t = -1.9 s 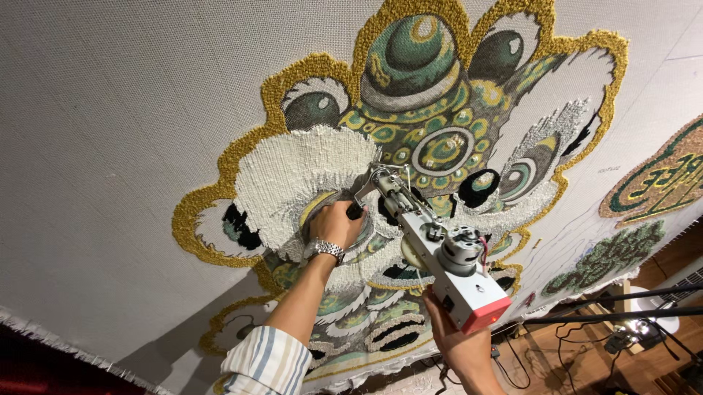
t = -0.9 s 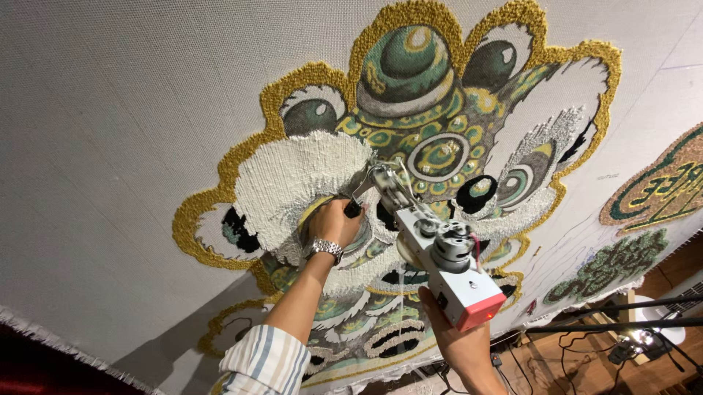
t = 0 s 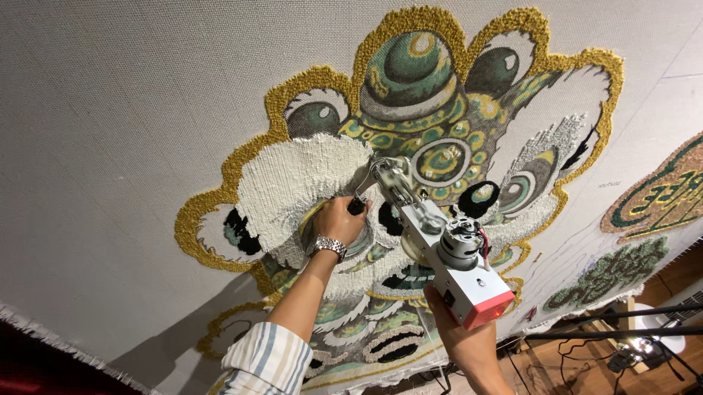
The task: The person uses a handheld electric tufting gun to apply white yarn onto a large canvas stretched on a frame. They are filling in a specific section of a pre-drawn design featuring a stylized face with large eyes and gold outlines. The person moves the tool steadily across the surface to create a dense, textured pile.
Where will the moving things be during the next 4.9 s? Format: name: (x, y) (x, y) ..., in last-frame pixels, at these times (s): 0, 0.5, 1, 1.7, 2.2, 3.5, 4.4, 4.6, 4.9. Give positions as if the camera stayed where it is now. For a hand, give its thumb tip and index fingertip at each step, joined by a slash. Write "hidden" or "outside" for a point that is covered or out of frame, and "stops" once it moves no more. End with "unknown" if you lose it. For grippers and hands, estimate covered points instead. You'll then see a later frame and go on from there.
silver and red tufting gun: (448, 250) (448, 254) (457, 251) (563, 273) (529, 287) (554, 326) (520, 341) (518, 338) (513, 327)
left hand: (372, 202)/(355, 209) (372, 202)/(356, 218) (381, 205)/(363, 217) (458, 244)/(460, 250) (442, 268)/(439, 271) (450, 319)/(445, 328) (433, 315)/(430, 317) (431, 310)/(428, 311) (425, 308)/(425, 312)
right hand: (430, 292)/(438, 288) (431, 294)/(440, 289) (439, 299)/(446, 288) (578, 325)/(543, 304) (546, 333)/(533, 326) (574, 374)/(564, 383) (536, 388)/(512, 375) (534, 385)/(510, 372) (530, 373)/(511, 365)

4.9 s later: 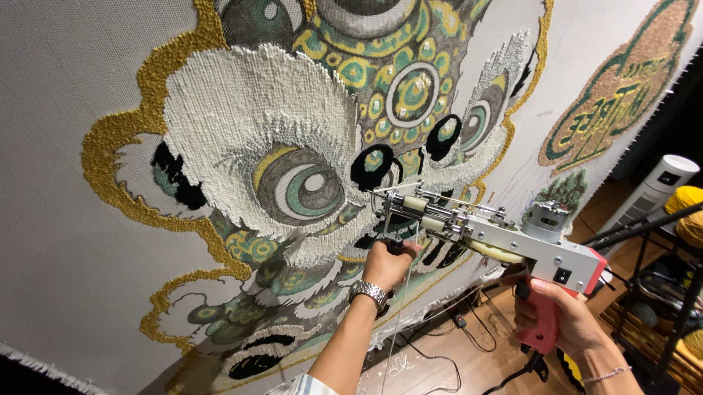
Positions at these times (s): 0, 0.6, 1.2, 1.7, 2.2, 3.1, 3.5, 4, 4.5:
silver and red tufting gun: (510, 242) (495, 225) (488, 227) (482, 225) (466, 221) (431, 221) (430, 219) (433, 219) (437, 220)
left hand: (414, 248)/(415, 253) (408, 235)/(406, 241) (404, 234)/(400, 241) (404, 230)/(398, 240) (394, 223)/(384, 238) (346, 211)/(337, 220) (346, 207)/(338, 219) (348, 204)/(340, 219) (353, 204)/(345, 218)
right hand: (536, 283)/(512, 284) (513, 265)/(494, 267) (504, 269)/(486, 270) (498, 266)/(479, 267) (477, 258)/(467, 263) (429, 261)/(434, 271) (427, 257)/(430, 265) (428, 257)/(432, 263) (432, 259)/(435, 265)

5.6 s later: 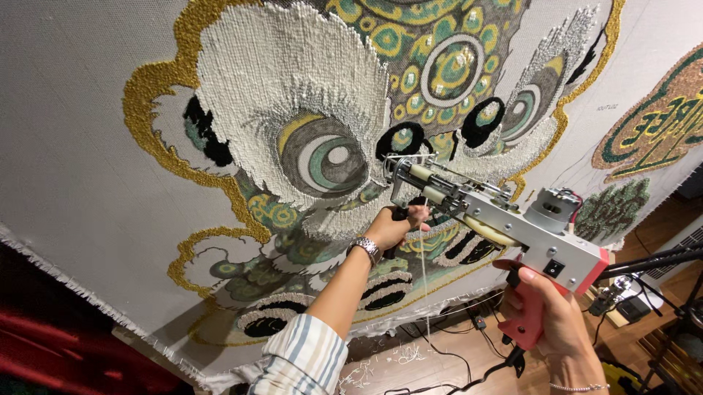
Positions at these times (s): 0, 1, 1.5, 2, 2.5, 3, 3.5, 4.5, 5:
silver and red tufting gun: (514, 227) (497, 223) (487, 214) (442, 212) (437, 212) (443, 209) (444, 211) (435, 215) (433, 214)
left hand: (426, 213)/(429, 213) (408, 225)/(408, 231) (404, 217)/(405, 222) (377, 198)/(356, 206) (365, 191)/(351, 202) (369, 189)/(357, 204) (372, 185)/(360, 200) (372, 180)/(360, 196) (369, 178)/(358, 198)
right hand: (527, 273)/(519, 266) (509, 266)/(485, 264) (493, 255)/(476, 256) (437, 251)/(434, 258) (431, 248)/(422, 258) (436, 246)/(430, 257) (432, 250)/(435, 259) (428, 255)/(433, 251) (426, 255)/(430, 254)

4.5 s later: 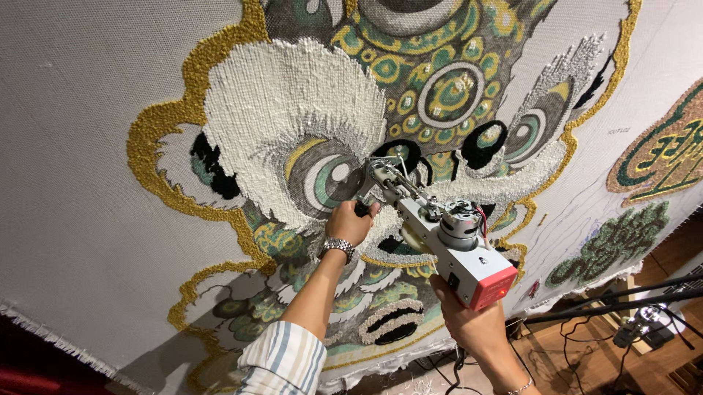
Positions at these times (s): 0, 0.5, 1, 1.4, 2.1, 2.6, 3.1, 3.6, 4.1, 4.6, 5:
silver and red tufting gun: (443, 241) (441, 240) (451, 227) (455, 224) (466, 229) (531, 241) (537, 263) (517, 259) (510, 251) (496, 237) (473, 242)
left hand: (379, 205)/(367, 221) (377, 204)/(366, 223) (381, 197)/(372, 215) (382, 196)/(374, 214) (397, 203)/(384, 216) (445, 230)/(443, 227) (447, 240)/(447, 243) (432, 252)/(426, 255) (423, 250)/(417, 255) (415, 244)/(407, 249) (404, 232)/(395, 238)
right hand: (436, 283)/(442, 279) (435, 283)/(438, 282) (439, 273)/(443, 290) (445, 270)/(449, 285) (460, 274)/(463, 284) (545, 294)/(531, 285) (552, 314)/(540, 304) (531, 309)/(506, 305) (521, 299)/(493, 296) (501, 280)/(481, 283) (470, 282)/(465, 288)

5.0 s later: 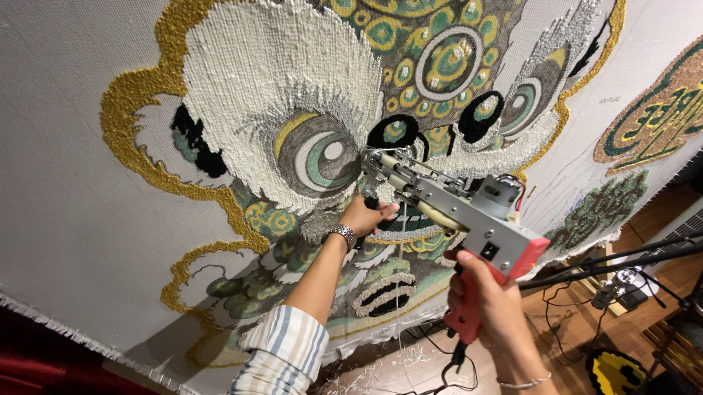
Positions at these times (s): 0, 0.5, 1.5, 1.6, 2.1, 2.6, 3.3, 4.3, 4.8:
silver and red tufting gun: (465, 215) (438, 216) (442, 218) (440, 217) (438, 221) (439, 218) (446, 213) (469, 214) (536, 234)
left hand: (395, 208)/(386, 214) (371, 195)/(358, 209) (376, 190)/(362, 207) (377, 190)/(363, 207) (379, 187)/(365, 205) (379, 182)/(363, 200) (380, 177)/(363, 195) (399, 184)/(394, 191) (435, 206)/(438, 210)
right hand: (464, 254)/(459, 260) (432, 253)/(423, 264) (433, 259)/(434, 263) (432, 259)/(433, 263) (432, 261)/(437, 262) (435, 262)/(437, 259) (436, 254)/(442, 276) (460, 257)/(461, 264) (542, 283)/(521, 270)

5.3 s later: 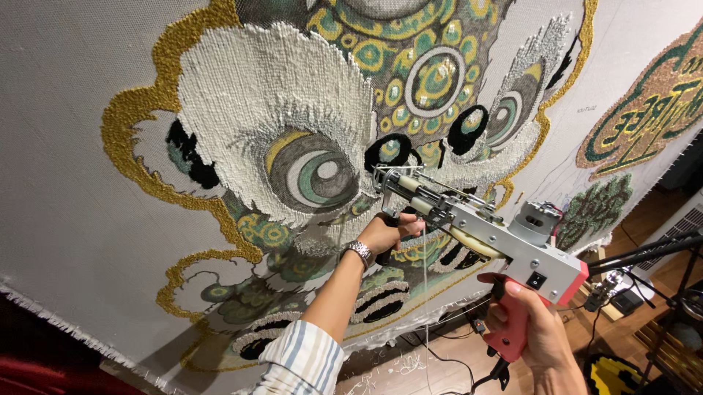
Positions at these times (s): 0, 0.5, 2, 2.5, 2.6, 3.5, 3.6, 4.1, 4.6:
silver and red tufting gun: (503, 241) (492, 239) (476, 220) (422, 218) (420, 221) (418, 222) (417, 222) (445, 221) (509, 223)
left hand: (421, 224)/(420, 225) (416, 226)/(410, 224) (403, 224)/(396, 227) (373, 204)/(359, 215) (364, 200)/(351, 215) (354, 194)/(346, 213) (354, 193)/(345, 212) (383, 201)/(379, 206) (418, 211)/(421, 213)
right hand: (511, 286)/(484, 279) (503, 283)/(481, 277) (487, 261)/(473, 260) (426, 257)/(437, 240) (420, 258)/(433, 233) (418, 260)/(423, 247) (418, 260)/(423, 245) (445, 262)/(448, 245) (525, 270)/(512, 259)

